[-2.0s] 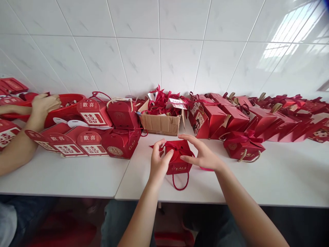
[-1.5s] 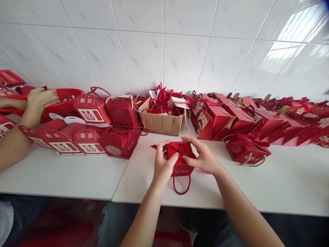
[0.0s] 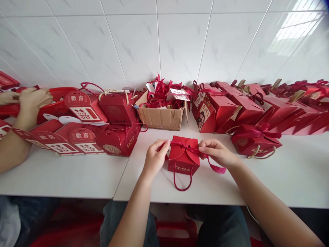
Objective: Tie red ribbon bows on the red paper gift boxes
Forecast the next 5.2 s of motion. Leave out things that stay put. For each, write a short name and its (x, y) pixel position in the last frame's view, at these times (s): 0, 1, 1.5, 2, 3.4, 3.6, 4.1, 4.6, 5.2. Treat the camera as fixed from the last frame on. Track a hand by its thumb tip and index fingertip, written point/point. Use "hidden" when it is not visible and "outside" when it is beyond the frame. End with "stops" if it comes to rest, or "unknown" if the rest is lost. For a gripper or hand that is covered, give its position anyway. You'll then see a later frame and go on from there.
red satin ribbon: (185, 147) (185, 148) (188, 146) (193, 137) (192, 136) (203, 131) (189, 140) (192, 135) (191, 139)
left hand: (169, 141)/(174, 146) (166, 144)/(170, 145) (168, 148)/(169, 141) (182, 136)/(182, 129) (193, 130)/(189, 130) (196, 135)/(190, 126) (195, 140)/(193, 126) (188, 135)/(183, 127) (187, 137)/(185, 133)
right hand: (199, 149)/(204, 156) (200, 149)/(206, 155) (210, 142)/(208, 152) (200, 139)/(193, 142) (198, 139)/(195, 134) (222, 133)/(216, 130) (202, 136)/(197, 127) (200, 135)/(198, 136) (197, 141)/(197, 136)

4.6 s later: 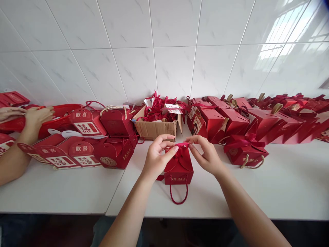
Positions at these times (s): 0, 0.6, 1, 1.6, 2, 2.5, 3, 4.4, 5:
red satin ribbon: (182, 146) (182, 150) (180, 150) (179, 150) (176, 152) (175, 153) (173, 155) (181, 148) (177, 151)
left hand: (178, 147)/(174, 139) (177, 148)/(176, 145) (178, 151)/(183, 148) (177, 147)/(180, 147) (169, 152)/(166, 151) (167, 153)/(162, 164) (160, 158)/(159, 159) (188, 144)/(190, 143) (181, 154)/(174, 153)
right hand: (190, 146)/(188, 147) (187, 152)/(188, 147) (187, 152)/(183, 152) (179, 159)/(179, 159) (179, 155)/(176, 158) (177, 154)/(176, 160) (177, 152)/(177, 160) (177, 154)/(179, 165) (177, 153)/(180, 164)

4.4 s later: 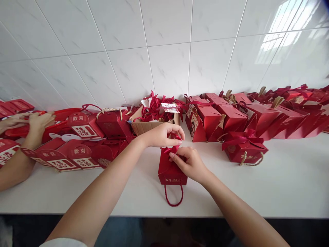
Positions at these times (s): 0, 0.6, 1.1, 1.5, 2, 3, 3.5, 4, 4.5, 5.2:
red gift box with red cord handle: (173, 167) (172, 168) (171, 168) (171, 168) (169, 168) (169, 168) (170, 167) (172, 171) (171, 174) (170, 174)
red satin ribbon: (175, 148) (170, 151) (169, 149) (170, 149) (167, 150) (168, 152) (172, 149) (174, 162) (174, 158) (175, 165)
left hand: (181, 143)/(183, 143) (175, 155)/(168, 154) (171, 153)/(170, 153) (168, 152)/(169, 152) (168, 151)/(169, 153) (164, 153)/(167, 152) (169, 155)/(171, 154) (167, 160)/(171, 160) (167, 160)/(171, 160) (167, 161)/(169, 162)
right hand: (171, 154)/(173, 165) (171, 153)/(174, 164) (172, 152)/(172, 164) (172, 152)/(172, 155) (171, 156)/(167, 151) (171, 154)/(169, 160) (172, 153)/(168, 157) (184, 156)/(175, 148) (183, 156)/(180, 155) (169, 162)/(177, 162)

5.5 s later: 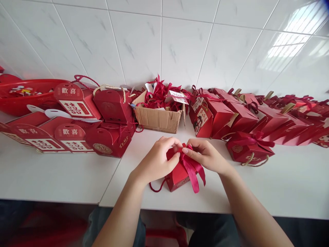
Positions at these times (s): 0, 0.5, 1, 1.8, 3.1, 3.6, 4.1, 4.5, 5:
left hand: (177, 154)/(182, 152) (175, 154)/(182, 153) (172, 153)/(180, 154) (174, 151)/(179, 157) (181, 156)/(173, 158) (183, 157)/(169, 159) (184, 155)/(170, 161) (186, 153)/(168, 157) (184, 156)/(168, 158)
right hand: (184, 149)/(191, 157) (184, 152)/(188, 158) (183, 153)/(189, 159) (182, 157)/(186, 159) (185, 151)/(191, 160) (185, 151)/(190, 161) (188, 149)/(197, 159) (187, 149)/(197, 159) (190, 147)/(200, 156)

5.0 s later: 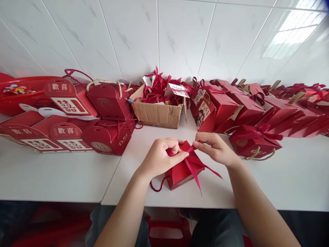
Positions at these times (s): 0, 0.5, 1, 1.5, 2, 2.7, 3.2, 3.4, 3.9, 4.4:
left hand: (186, 153)/(169, 155) (185, 150)/(172, 155) (189, 155)/(175, 158) (189, 152)/(177, 156) (188, 150)/(177, 154) (188, 151)/(175, 156) stops
right hand: (193, 143)/(203, 152) (210, 133)/(213, 140) (204, 181)/(200, 179) (198, 190)/(190, 195) (200, 195)/(194, 205) (193, 148)/(193, 148) (197, 143)/(199, 148) (198, 142)/(200, 146) stops

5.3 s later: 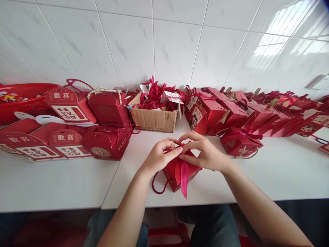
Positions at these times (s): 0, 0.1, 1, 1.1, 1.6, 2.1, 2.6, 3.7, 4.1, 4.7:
red gift box with red cord handle: (180, 169) (181, 170) (180, 169) (180, 168) (180, 168) (180, 169) (182, 168) (175, 165) stops
left hand: (183, 148)/(174, 159) (183, 148)/(174, 159) (181, 149)/(178, 159) (181, 148)/(175, 160) (179, 143)/(177, 156) (173, 136)/(166, 153) (180, 145)/(170, 155) (156, 141)/(160, 142) (169, 178)/(170, 141) (169, 176)/(174, 149)
right hand: (181, 158)/(179, 157) (182, 158)/(179, 158) (182, 156)/(183, 158) (183, 155)/(185, 157) (185, 160)/(185, 160) (184, 160)/(185, 161) (192, 139)/(191, 147) (196, 183)/(197, 170) (191, 181)/(189, 193) (181, 191)/(191, 175)

